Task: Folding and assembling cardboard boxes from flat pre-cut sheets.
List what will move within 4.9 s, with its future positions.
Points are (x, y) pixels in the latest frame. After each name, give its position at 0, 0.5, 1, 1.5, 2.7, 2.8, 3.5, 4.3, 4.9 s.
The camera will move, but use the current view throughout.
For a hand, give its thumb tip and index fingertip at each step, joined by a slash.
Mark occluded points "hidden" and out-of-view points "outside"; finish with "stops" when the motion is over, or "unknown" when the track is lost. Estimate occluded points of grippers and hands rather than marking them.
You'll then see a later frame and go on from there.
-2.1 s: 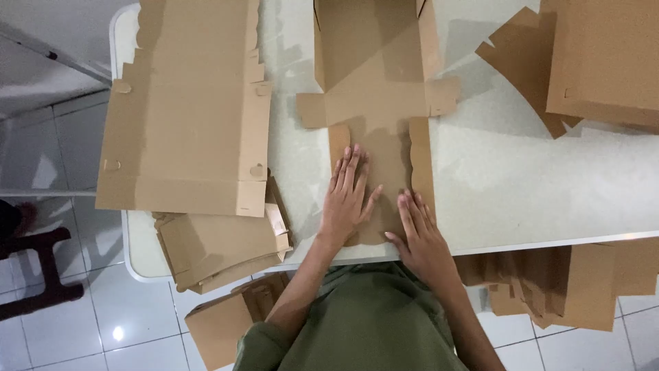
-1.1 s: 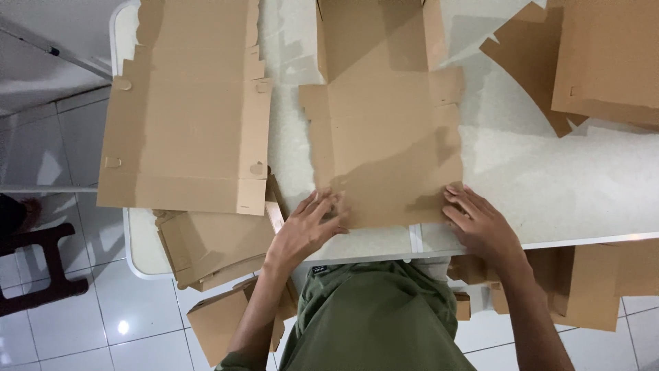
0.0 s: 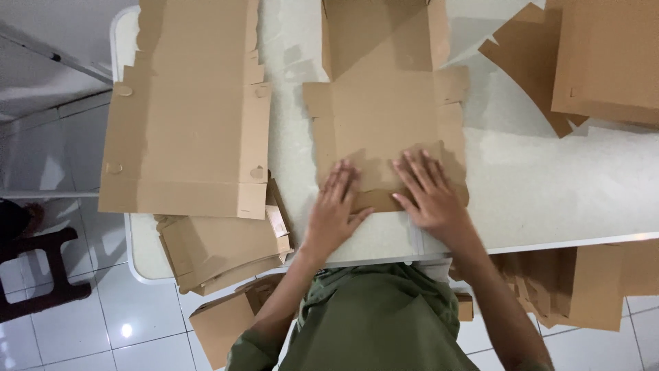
brown cardboard box with scalloped hinged lid: (383, 94) (384, 94) (385, 97) (378, 135) (386, 111) (387, 109) (399, 124) (383, 100) (379, 102)
left hand: (377, 211)/(361, 169) (354, 213)/(338, 175) (347, 223)/(344, 206) (337, 255)/(341, 245) (332, 165)/(314, 166) (332, 165)/(313, 165) (349, 205)/(321, 169) (301, 166)/(298, 146) (413, 246)/(407, 212)
right hand: (394, 198)/(393, 162) (436, 209)/(442, 165) (446, 217)/(456, 215) (466, 231)/(463, 204) (430, 145)/(462, 123) (432, 148)/(458, 127) (436, 189)/(442, 156) (445, 173)/(455, 128) (442, 203)/(450, 198)

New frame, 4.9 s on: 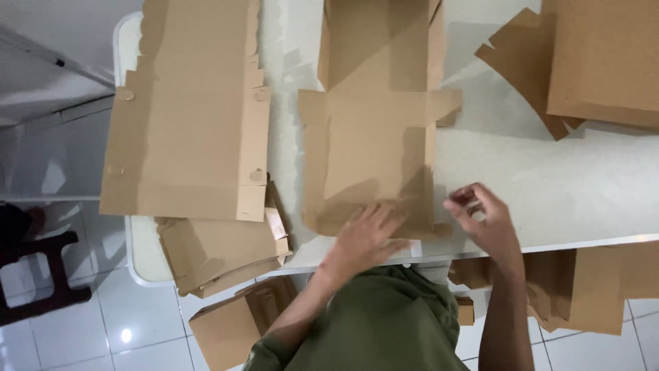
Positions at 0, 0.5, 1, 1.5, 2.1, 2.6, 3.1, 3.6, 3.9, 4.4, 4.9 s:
brown cardboard box with scalloped hinged lid: (378, 106) (375, 104) (374, 102) (365, 96) (366, 98) (358, 90) (361, 90) (368, 88) stops
left hand: (412, 248)/(406, 215) (435, 229)/(433, 230) (430, 229)/(427, 241) (413, 215)/(425, 228) (416, 227)/(415, 234) (399, 201)/(405, 200) (399, 206)/(407, 198) (398, 229)/(403, 223) (396, 226)/(392, 215) (309, 213)/(290, 196) (319, 215)/(316, 205)
right hand: (441, 206)/(449, 200) (437, 201)/(441, 212) (444, 196)/(447, 204) (429, 192)/(430, 197) (433, 202)/(431, 193) (405, 205)/(403, 189) (404, 203)/(405, 190) (417, 200)/(418, 190) (417, 210)/(415, 197) (416, 215)/(411, 197) (401, 235)/(403, 196)

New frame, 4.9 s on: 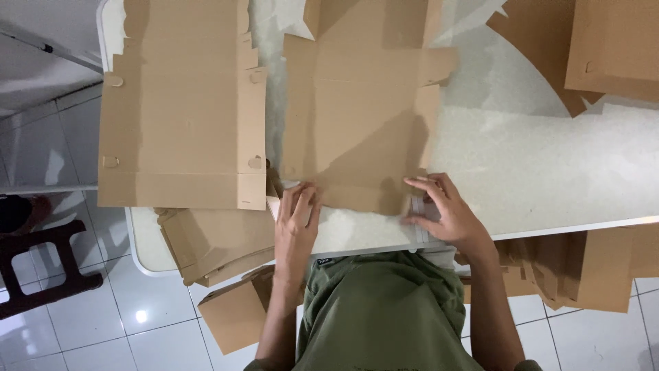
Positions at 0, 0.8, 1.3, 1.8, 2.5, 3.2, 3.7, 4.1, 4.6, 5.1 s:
brown cardboard box with scalloped hinged lid: (368, 65) (371, 57) (371, 54) (375, 55) (370, 52) (361, 56) stops
left hand: (320, 203)/(317, 192) (316, 195)/(320, 165) (348, 183)/(333, 168) (421, 181)/(423, 167) (406, 182)/(405, 169) (381, 199)/(370, 182) (376, 205)/(359, 192) stops
right hand: (406, 221)/(407, 180) (425, 187)/(425, 167) (420, 166)/(431, 170) (434, 164)/(440, 152) (428, 160)/(452, 137) (404, 183)/(435, 168) (390, 189)/(419, 180) (387, 189)/(411, 181) (386, 192)/(405, 186) (382, 193)/(393, 187)

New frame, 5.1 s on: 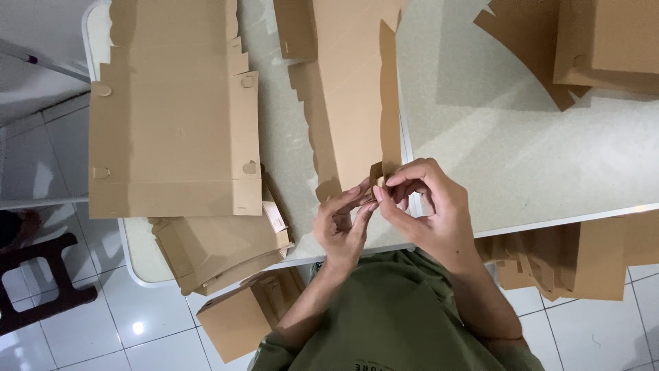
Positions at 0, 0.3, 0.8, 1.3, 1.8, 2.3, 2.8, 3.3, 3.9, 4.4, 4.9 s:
brown cardboard box with scalloped hinged lid: (349, 59) (349, 57) (349, 57) (348, 57) (347, 57) (360, 68) (364, 74) (369, 76) (371, 58) (349, 46) (316, 91)
left hand: (374, 204)/(354, 190) (367, 202)/(351, 191) (367, 201)/(348, 191) (368, 202)/(347, 192) (369, 200)/(350, 188) (423, 199)/(420, 169) (364, 196)/(364, 186) (332, 192)/(329, 201) (364, 181)/(354, 181) (352, 139)/(334, 114) (362, 188)/(345, 161)
right hand: (380, 192)/(390, 186) (388, 196)/(394, 178) (376, 200)/(379, 178) (377, 203)/(375, 181) (374, 214)/(371, 190) (419, 180)/(436, 182) (419, 191)/(439, 213) (439, 190)/(461, 205) (468, 146)/(469, 161) (475, 112)/(491, 138) (439, 60)/(460, 61)

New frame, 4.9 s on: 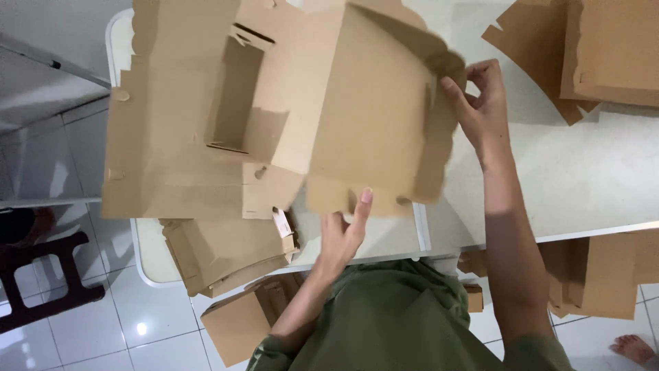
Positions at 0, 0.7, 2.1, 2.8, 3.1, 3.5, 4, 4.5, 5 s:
brown cardboard box with scalloped hinged lid: (324, 101) (338, 115) (296, 91) (297, 88) (298, 86) (300, 89) stops
left hand: (366, 196)/(350, 170) (416, 212)/(402, 226) (420, 93)/(422, 93) (414, 88)/(416, 81) (421, 92)/(419, 93) (424, 93)/(431, 86) (424, 96)/(426, 94) stops
right hand: (446, 74)/(466, 76) (460, 108)/(470, 88) (437, 95)/(437, 96) (429, 94)/(430, 106) (431, 96)/(432, 110) (431, 95)/(430, 107) (430, 97)/(430, 105) (430, 94)/(436, 114) (430, 93)/(435, 115)

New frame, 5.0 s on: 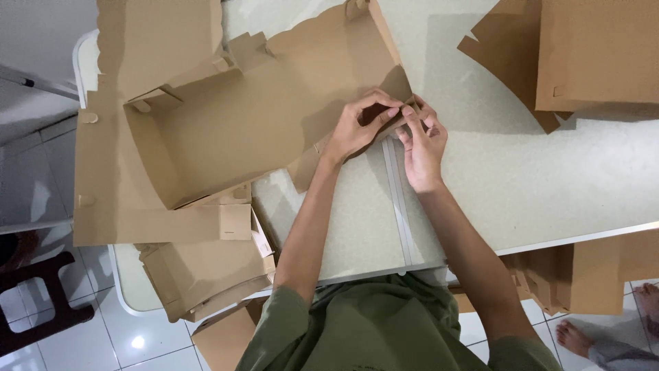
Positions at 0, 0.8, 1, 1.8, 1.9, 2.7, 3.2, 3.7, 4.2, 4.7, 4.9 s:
left hand: (396, 111)/(400, 106) (399, 102)/(405, 99) (398, 101)/(404, 96) (397, 104)/(399, 101) (396, 100)/(399, 98) (405, 107)/(409, 103) (406, 110)/(408, 106) (409, 112)/(412, 106) (407, 100)/(409, 94) (413, 112)/(415, 107) (415, 115)/(418, 108)
right hand: (405, 107)/(412, 127) (405, 110)/(412, 129) (406, 108)/(412, 129) (408, 106)/(411, 128) (412, 105)/(410, 122) (412, 107)/(409, 115) (415, 109)/(411, 106) (417, 113)/(414, 106) (419, 113)/(410, 112) (416, 112)/(427, 113) (419, 113)/(424, 113)

